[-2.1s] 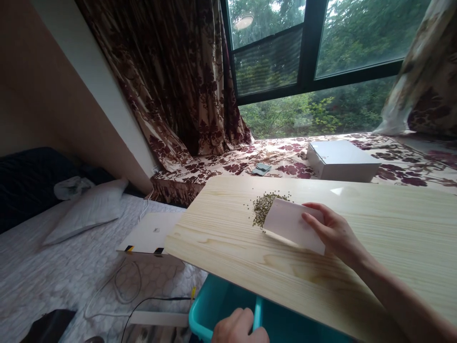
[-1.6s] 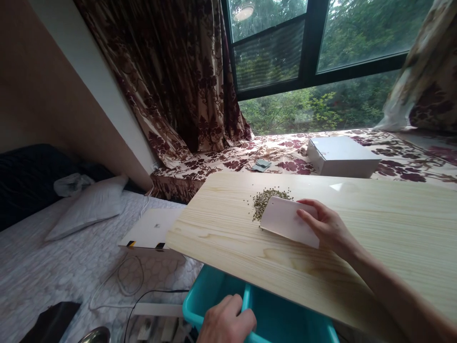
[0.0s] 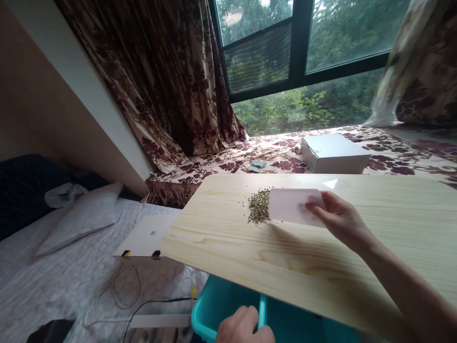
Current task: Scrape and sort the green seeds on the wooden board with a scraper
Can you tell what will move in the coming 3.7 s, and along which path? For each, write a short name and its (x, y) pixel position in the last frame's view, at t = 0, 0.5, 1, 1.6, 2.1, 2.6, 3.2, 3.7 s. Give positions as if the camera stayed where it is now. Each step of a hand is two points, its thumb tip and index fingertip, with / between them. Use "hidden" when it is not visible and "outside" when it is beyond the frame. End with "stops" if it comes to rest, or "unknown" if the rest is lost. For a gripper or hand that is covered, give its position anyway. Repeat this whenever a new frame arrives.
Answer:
translucent white plastic scraper: (297, 206) (299, 208) (295, 213) (289, 216) (291, 255) (302, 219) (290, 219) (285, 218)
teal divided plastic tub: hidden hidden (272, 321) (262, 322) (244, 320) (272, 322) stops
right hand: (302, 202)/(306, 202) (307, 204)/(310, 202) (301, 209)/(307, 208) (295, 212)/(300, 210) (294, 238)/(294, 237) (308, 214)/(317, 219) (298, 218)/(300, 219) (294, 218)/(297, 220)

